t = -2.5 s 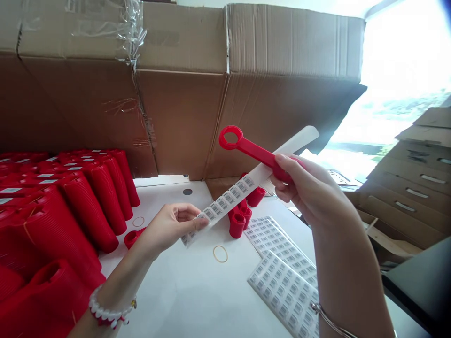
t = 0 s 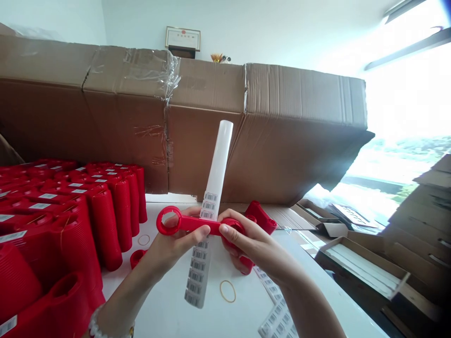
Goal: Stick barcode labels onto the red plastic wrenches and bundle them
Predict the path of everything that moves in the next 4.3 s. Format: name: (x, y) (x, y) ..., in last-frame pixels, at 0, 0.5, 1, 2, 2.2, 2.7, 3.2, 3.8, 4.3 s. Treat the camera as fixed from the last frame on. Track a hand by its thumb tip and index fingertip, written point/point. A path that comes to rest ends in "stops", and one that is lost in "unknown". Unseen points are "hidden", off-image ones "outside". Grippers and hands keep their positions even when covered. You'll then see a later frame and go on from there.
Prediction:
bunch of red plastic wrenches: (200, 225) (196, 225) (192, 231) (192, 245) (191, 238) (213, 216) (219, 229) stops
barcode label backing strip: (210, 208) (209, 209) (211, 212) (197, 211) (194, 208) (230, 203) (225, 217) stops
barcode label: hidden hidden hidden hidden hidden (193, 271) (202, 294) stops
barcode label: hidden hidden hidden hidden hidden (185, 282) (194, 301) stops
left hand: (209, 222)/(212, 210) (203, 220)/(213, 207) (191, 233)/(196, 207) (196, 208)/(190, 214) (195, 207)/(189, 215) (199, 218)/(192, 230) (208, 222)/(201, 237) stops
right hand: (216, 224)/(220, 233) (216, 220)/(212, 234) (215, 227)/(216, 238) (197, 245)/(217, 259) (197, 238)/(217, 253) (230, 214)/(236, 229) (227, 218)/(231, 240) (232, 223)/(235, 246) (233, 222)/(236, 245)

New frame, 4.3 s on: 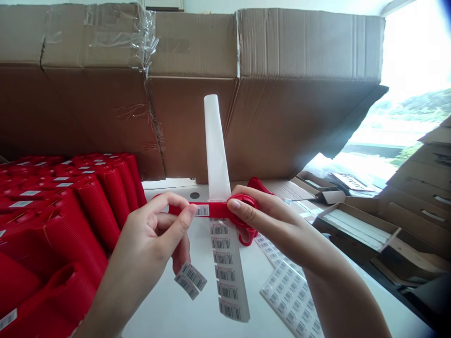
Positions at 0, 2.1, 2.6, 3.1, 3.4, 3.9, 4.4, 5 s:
bunch of red plastic wrenches: (214, 209) (203, 211) (218, 206) (212, 213) (215, 221) stops
barcode label backing strip: (220, 195) (220, 192) (229, 183) (219, 190) (217, 194) (217, 198) stops
barcode label: (201, 210) (210, 216) hidden hidden hidden hidden hidden hidden
barcode label: (195, 277) (187, 185) (182, 181) (192, 207) (198, 225) stops
left hand: (198, 201)/(191, 218) (162, 186)/(156, 215) (175, 193)/(179, 203) unknown
right hand: (226, 199)/(232, 222) (232, 209)/(228, 216) (245, 206)/(249, 212) (244, 212)/(240, 224) (245, 217)/(238, 231) (243, 220)/(234, 233) stops

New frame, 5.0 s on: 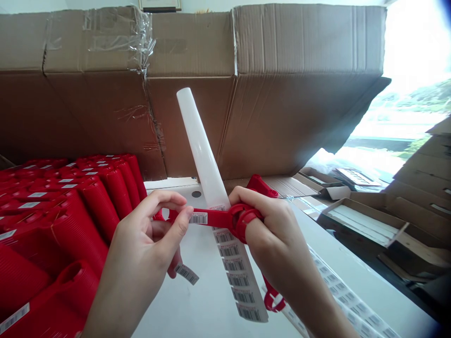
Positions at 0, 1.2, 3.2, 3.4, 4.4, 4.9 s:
bunch of red plastic wrenches: (216, 219) (223, 211) (226, 207) (224, 213) (223, 219) (222, 218)
barcode label backing strip: (216, 198) (224, 197) (219, 185) (215, 187) stops
barcode label: (199, 218) (209, 209) (250, 249) (248, 256) (247, 268) (248, 268)
barcode label: (187, 273) hidden hidden (196, 226) (195, 217) (195, 217)
left hand: (195, 202)/(186, 208) (199, 194)/(171, 182) (175, 224)/(163, 201) (188, 216)/(179, 207) (192, 208)/(180, 206) (191, 211)/(182, 206)
right hand: (242, 215)/(232, 229) (242, 208)/(239, 221) (237, 201)/(227, 207) (235, 207)/(225, 213) (231, 210)/(224, 222) (232, 212)/(224, 220)

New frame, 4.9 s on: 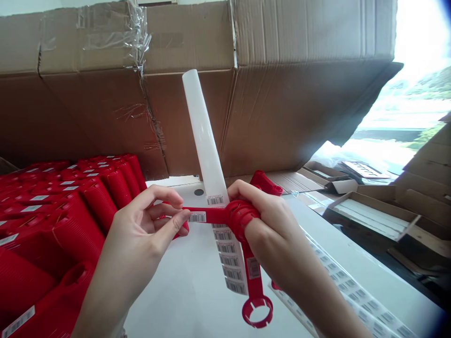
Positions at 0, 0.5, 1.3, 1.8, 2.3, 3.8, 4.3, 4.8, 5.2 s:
bunch of red plastic wrenches: (225, 217) (227, 215) (226, 215) (225, 215) (225, 213) (244, 220) (226, 234) (208, 246) (209, 254)
barcode label backing strip: (216, 188) (216, 187) (216, 188) (217, 182) (218, 171) (230, 176) (204, 191) (186, 192) (189, 193)
barcode label: (254, 269) (254, 267) (254, 267) (246, 268) (240, 270) (268, 244) (249, 261) (226, 270) (236, 276)
barcode label: (197, 217) (198, 217) (198, 216) (202, 210) (194, 205) (249, 247) (228, 259) (206, 269) (217, 281)
left hand: (193, 210)/(183, 206) (192, 208)/(181, 206) (191, 206)/(184, 207) (198, 195)/(180, 192) (207, 197)/(173, 182) (189, 236)/(190, 217) (189, 213)/(191, 210) (200, 210)/(201, 215) (201, 213)/(203, 206)
right hand: (236, 210)/(227, 219) (237, 211)/(227, 215) (235, 208)/(226, 215) (237, 213)/(233, 217) (230, 206)/(223, 216) (246, 202)/(239, 200) (228, 212)/(218, 217) (214, 228)/(204, 224) (214, 231)/(200, 224)

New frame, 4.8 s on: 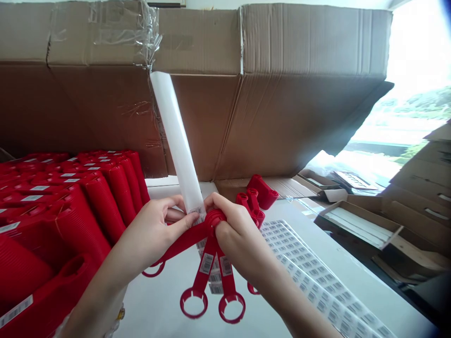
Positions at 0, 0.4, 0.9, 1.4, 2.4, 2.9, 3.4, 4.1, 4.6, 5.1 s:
bunch of red plastic wrenches: (209, 242) (210, 250) (216, 256) (226, 234) (237, 216) (246, 209) (240, 212) (243, 205) (241, 206) (238, 208)
barcode label backing strip: (190, 190) (192, 191) (196, 199) (212, 183) (219, 194) (225, 204) (224, 201) (230, 191) (230, 186) (231, 185)
barcode label: (226, 266) (235, 271) (239, 268) (244, 251) (255, 255) (259, 248) (250, 249) (251, 239) (248, 242) (245, 243)
barcode label: (206, 264) (217, 275) (220, 270) (227, 248) (237, 255) (241, 245) (232, 242) (234, 233) (231, 236) (229, 238)
left hand: (204, 208)/(204, 213) (204, 211)/(205, 205) (208, 213)/(210, 211) (206, 261)/(205, 239) (195, 182)/(174, 176) (225, 218)/(210, 206) (220, 207)/(215, 214) (215, 204)/(209, 202) (214, 209)/(205, 190) (210, 208)/(202, 189)
right hand: (216, 225)/(206, 221) (216, 229)/(202, 222) (215, 219)/(212, 231) (227, 201)/(218, 203) (228, 201)/(220, 209) (236, 196)/(224, 196) (233, 200)/(227, 205) (238, 195)/(239, 199) (237, 199)/(234, 199) (234, 201)/(233, 203)

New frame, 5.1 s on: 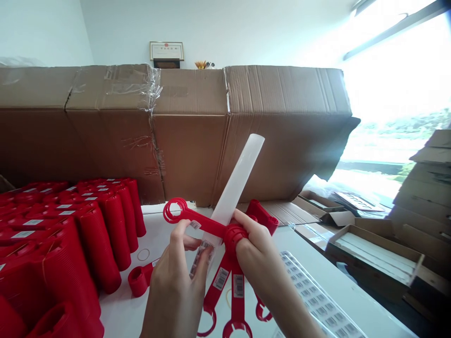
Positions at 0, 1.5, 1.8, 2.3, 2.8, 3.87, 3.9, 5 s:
bunch of red plastic wrenches: (230, 242) (231, 245) (237, 243) (234, 259) (233, 260) (229, 251) stops
barcode label backing strip: (221, 218) (222, 218) (223, 218) (218, 227) (218, 227) (215, 226) (213, 229) (216, 222)
barcode label: (238, 285) (240, 284) (250, 284) (251, 310) (250, 316) (245, 298) stops
barcode label: (221, 279) (222, 278) (232, 280) (229, 307) (228, 312) (224, 295) stops
barcode label: (195, 225) (197, 225) (201, 231) (200, 245) (199, 245) (199, 235) stops
barcode label: hidden hidden (219, 301) (195, 312) (194, 308) (186, 269) (184, 265) (155, 195)
left hand: (202, 243)/(193, 223) (204, 249)/(197, 229) (206, 254)/(191, 232) (201, 235)/(191, 248) (199, 232)/(190, 240) (185, 219)/(160, 233) (179, 216)/(158, 229) (177, 218)/(141, 210)
right hand: (226, 234)/(224, 237) (230, 235)/(225, 234) (232, 232)/(220, 225) (231, 248)/(208, 236) (234, 254)/(205, 238) (226, 241)/(204, 231) (226, 241)/(204, 230) (220, 234)/(202, 219)

